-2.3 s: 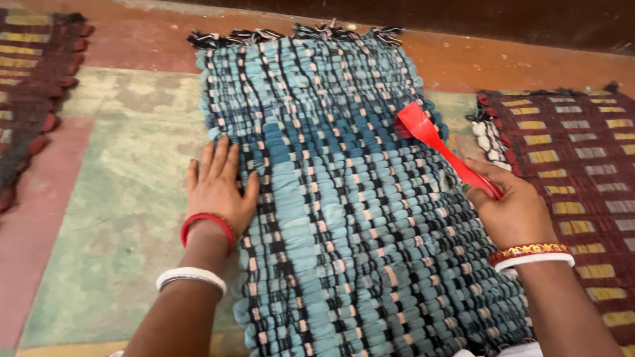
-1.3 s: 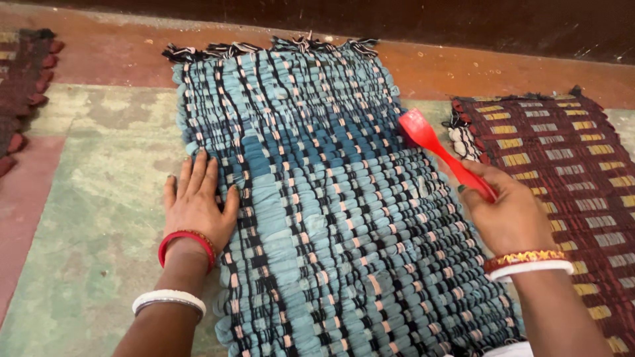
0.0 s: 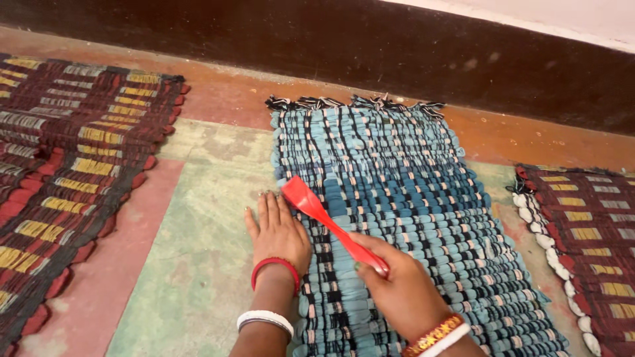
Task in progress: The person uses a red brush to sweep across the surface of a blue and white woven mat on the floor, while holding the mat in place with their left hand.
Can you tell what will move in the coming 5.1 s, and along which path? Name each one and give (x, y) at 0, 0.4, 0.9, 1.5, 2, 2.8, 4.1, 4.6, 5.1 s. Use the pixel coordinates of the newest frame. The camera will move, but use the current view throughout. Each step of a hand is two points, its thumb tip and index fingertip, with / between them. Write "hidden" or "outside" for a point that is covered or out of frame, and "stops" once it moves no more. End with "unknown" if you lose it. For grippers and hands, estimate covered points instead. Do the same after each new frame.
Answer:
red plastic long-handled brush: (329, 224) (358, 209) (385, 220) (367, 221) (348, 217) (362, 221) (381, 215) (436, 221) (424, 224)
left hand: (295, 220)/(276, 196) (294, 219)/(277, 196) (295, 219)/(278, 195) (298, 219)/(288, 192) (299, 218)/(282, 187) (301, 218)/(289, 191) (302, 217)/(292, 193) (304, 218)/(287, 190) (328, 219)/(310, 190)
right hand: (359, 266)/(354, 234) (381, 248)/(376, 220) (413, 252)/(409, 228) (402, 259)/(393, 231) (379, 251)/(371, 224) (395, 258)/(383, 230) (414, 251)/(404, 223) (471, 256)/(460, 229) (461, 266)/(451, 239)

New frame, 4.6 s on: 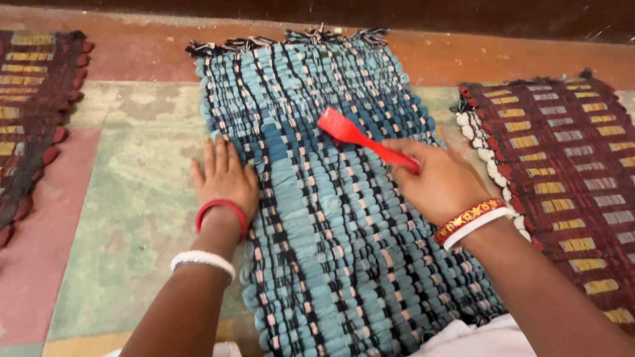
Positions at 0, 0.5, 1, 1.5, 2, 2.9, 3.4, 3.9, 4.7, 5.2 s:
red plastic long-handled brush: (367, 143) (357, 149) (310, 155) (369, 139) (357, 147) (379, 143) (357, 146) (396, 139) (400, 127) (427, 130)
left hand: (248, 166)/(227, 141) (271, 164)/(250, 138) (268, 163)/(246, 138) (267, 162)/(247, 140) (265, 163)/(243, 135) (272, 160)/(253, 139) (317, 163)/(304, 136) (315, 162)/(303, 137) (313, 159)/(302, 134) (312, 159)/(299, 134)
right hand: (399, 169)/(390, 148) (393, 181)/(384, 159) (344, 185)/(335, 162) (399, 174)/(391, 152) (391, 182)/(383, 162) (407, 178)/(404, 158) (387, 180)/(384, 152) (417, 170)/(415, 148) (429, 162)/(425, 141) (453, 161)/(449, 140)

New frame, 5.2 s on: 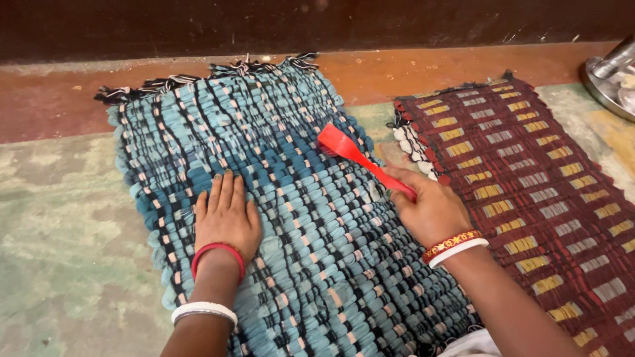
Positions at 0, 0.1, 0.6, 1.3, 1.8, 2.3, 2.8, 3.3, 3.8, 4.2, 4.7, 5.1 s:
red plastic long-handled brush: (364, 162) (364, 159) (340, 170) (341, 168) (322, 166) (381, 155) (334, 170) (355, 157) (412, 149) (310, 183) (388, 156) (378, 158)
right hand: (394, 193)/(388, 170) (391, 194)/(387, 169) (373, 200)/(363, 177) (371, 198)/(363, 175) (357, 199)/(351, 175) (408, 187)/(409, 168) (366, 205)/(359, 179) (385, 195)/(384, 171) (430, 180)/(432, 157) (346, 217)/(337, 189) (417, 190)/(414, 166) (408, 193)/(403, 171)

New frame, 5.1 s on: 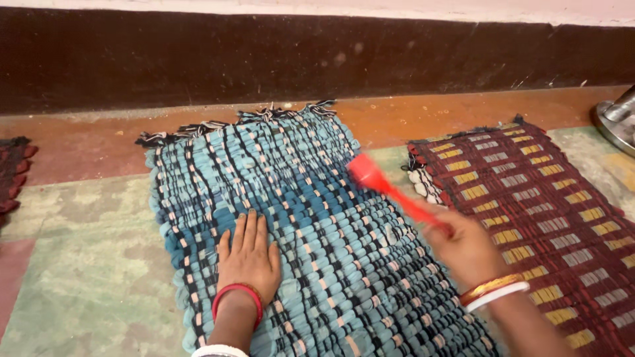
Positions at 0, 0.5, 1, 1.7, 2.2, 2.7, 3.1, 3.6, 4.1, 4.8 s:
red plastic long-handled brush: (396, 195) (429, 186) (376, 210) (365, 203) (309, 229) (272, 236) (219, 277) (193, 281) (248, 251) (234, 258)
left hand: (274, 244)/(259, 216) (273, 242)/(259, 215) (273, 242)/(260, 215) (275, 248)/(263, 220) (289, 272)/(273, 239) (223, 273)/(193, 245) (188, 283)/(164, 260) (186, 284)/(161, 260) (186, 282)/(161, 258) (183, 282)/(157, 257)
right hand: (429, 231)/(422, 208) (449, 217)/(448, 197) (409, 237)/(399, 213) (394, 237)/(388, 209) (348, 266)/(339, 236) (308, 276)/(301, 244) (263, 318)/(255, 278) (236, 323)/(225, 277) (285, 294)/(280, 252) (281, 307)/(272, 267)

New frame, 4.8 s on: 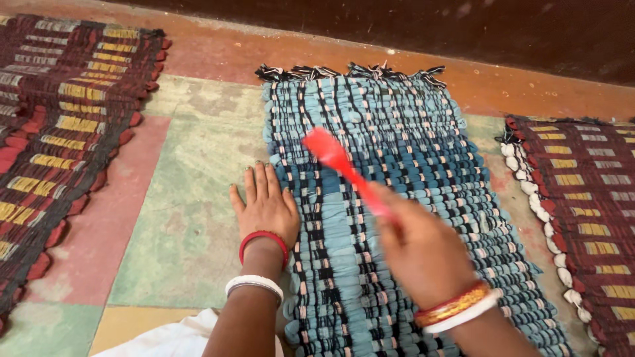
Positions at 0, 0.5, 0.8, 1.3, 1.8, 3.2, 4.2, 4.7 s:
red plastic long-handled brush: (351, 176) (394, 180) (318, 189) (399, 183) (367, 192) (336, 184) (402, 186) (368, 191)
left hand: (286, 190)/(266, 164) (286, 191)/(267, 166) (286, 191)/(267, 165) (285, 190)/(266, 165) (284, 191)/(266, 166) (285, 191)/(267, 167) (290, 193)/(272, 167) (293, 194)/(283, 167)
right hand: (387, 225)/(380, 192) (422, 219)/(418, 188) (350, 236)/(344, 199) (423, 226)/(425, 195) (398, 236)/(394, 200) (369, 231)/(358, 199) (425, 228)/(425, 196) (403, 239)/(394, 202)

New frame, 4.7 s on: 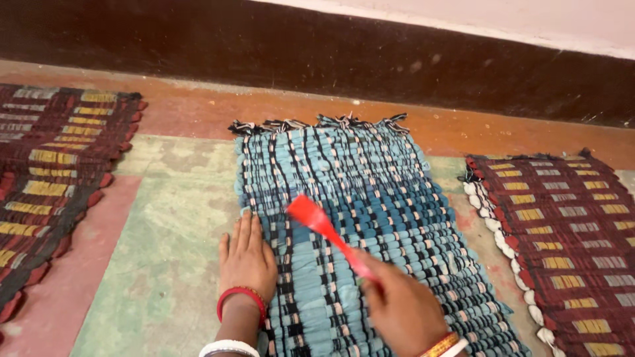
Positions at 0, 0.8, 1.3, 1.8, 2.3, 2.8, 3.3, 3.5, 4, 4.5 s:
red plastic long-handled brush: (332, 236) (371, 237) (333, 236) (398, 226) (374, 232) (349, 225) (391, 227) (351, 225) (397, 227) (351, 234)
right hand: (368, 282)/(358, 246) (400, 279)/(396, 251) (361, 279)/(357, 243) (421, 268)/(421, 235) (401, 273)/(401, 241) (377, 278)/(375, 238) (419, 265)/(417, 237) (383, 284)/(377, 245) (422, 258)/(415, 226) (379, 279)/(378, 244)

